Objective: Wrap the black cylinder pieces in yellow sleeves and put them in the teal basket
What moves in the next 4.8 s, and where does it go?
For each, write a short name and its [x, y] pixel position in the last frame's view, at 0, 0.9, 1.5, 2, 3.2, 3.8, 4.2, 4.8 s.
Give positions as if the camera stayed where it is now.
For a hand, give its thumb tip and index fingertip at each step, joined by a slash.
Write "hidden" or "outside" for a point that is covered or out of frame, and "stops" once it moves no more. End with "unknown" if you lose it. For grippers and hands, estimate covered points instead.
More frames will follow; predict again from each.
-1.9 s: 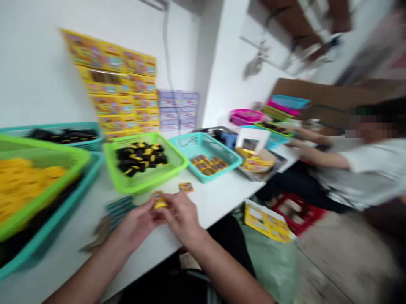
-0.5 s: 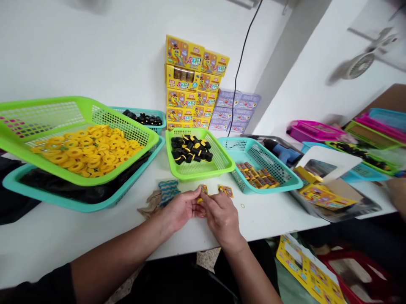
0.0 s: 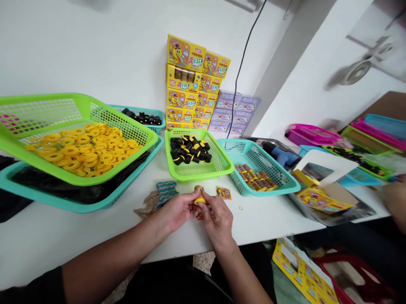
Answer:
black cylinder with yellow cap: [200, 198] [200, 199] [202, 200] [200, 201] [202, 211] [201, 212] [202, 214] [201, 205]
yellow printed sleeve: [199, 194] [200, 197] [201, 197] [200, 197] [204, 205] [203, 207] [204, 210] [203, 200]
left hand: [199, 190]/[203, 193] [202, 193]/[203, 196] [203, 194]/[203, 195] [202, 192]/[196, 194] [207, 202]/[204, 202] [209, 204]/[204, 205] [207, 205]/[203, 204] [205, 195]/[202, 193]
right hand: [203, 203]/[202, 193] [206, 207]/[202, 203] [204, 206]/[204, 198] [204, 206]/[203, 200] [200, 217]/[207, 199] [198, 219]/[210, 212] [197, 220]/[211, 216] [201, 212]/[211, 199]

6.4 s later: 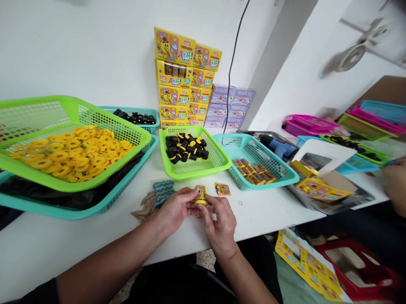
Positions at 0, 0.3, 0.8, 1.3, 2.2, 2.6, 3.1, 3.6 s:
black cylinder with yellow cap: [200, 198] [199, 198] [200, 197] [200, 199] [210, 201] hidden hidden hidden
yellow printed sleeve: [200, 194] [199, 195] [200, 194] [200, 195] [210, 200] hidden hidden hidden
left hand: [199, 189]/[198, 194] [199, 190]/[202, 194] [199, 189]/[202, 194] [203, 193]/[201, 200] [206, 195]/[201, 200] [199, 195]/[192, 203] [179, 200]/[175, 198] [180, 196]/[176, 197]
right hand: [204, 207]/[204, 196] [203, 207]/[200, 197] [203, 206]/[201, 193] [206, 205]/[202, 199] [210, 203]/[215, 197] [252, 154]/[257, 153] [247, 161]/[250, 165] [214, 196]/[214, 202]

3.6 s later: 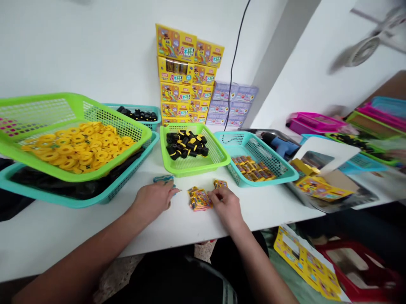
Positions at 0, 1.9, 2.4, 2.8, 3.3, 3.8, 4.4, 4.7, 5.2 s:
black cylinder with yellow cap: hidden hidden hidden hidden [205, 176] [212, 188] [222, 195] [220, 203] [225, 201]
yellow printed sleeve: [200, 198] [174, 158] [181, 168] [187, 175] [195, 185] [198, 193] [204, 199] stops
left hand: [179, 191]/[175, 191] [170, 156]/[175, 168] unknown
right hand: [211, 192]/[212, 197] [177, 154]/[178, 153] unknown

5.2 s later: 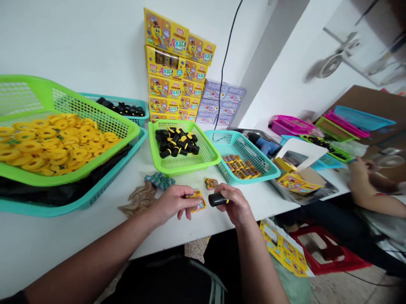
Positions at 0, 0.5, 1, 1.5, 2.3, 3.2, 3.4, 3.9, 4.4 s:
black cylinder with yellow cap: [218, 199] [202, 208] [206, 207] [215, 207] [209, 205] [198, 198] [196, 198] [202, 195] [193, 190]
yellow printed sleeve: [197, 200] [193, 195] [194, 199] [201, 206] [198, 207] [193, 203] [192, 203] [199, 194] [193, 187]
left hand: [204, 201]/[196, 207] [201, 197]/[195, 203] [199, 196]/[195, 201] [203, 213]/[202, 209] [206, 207]/[200, 209] [201, 194]/[197, 199] [199, 193]/[197, 197] [195, 184]/[198, 196] [191, 181]/[193, 183]
right hand: [220, 193]/[218, 198] [203, 199]/[204, 206] [207, 198]/[205, 203] [215, 197]/[211, 200] [209, 195]/[211, 200] [200, 198]/[196, 188] [195, 200]/[192, 186] [198, 198]/[203, 192] [193, 198]/[194, 184]

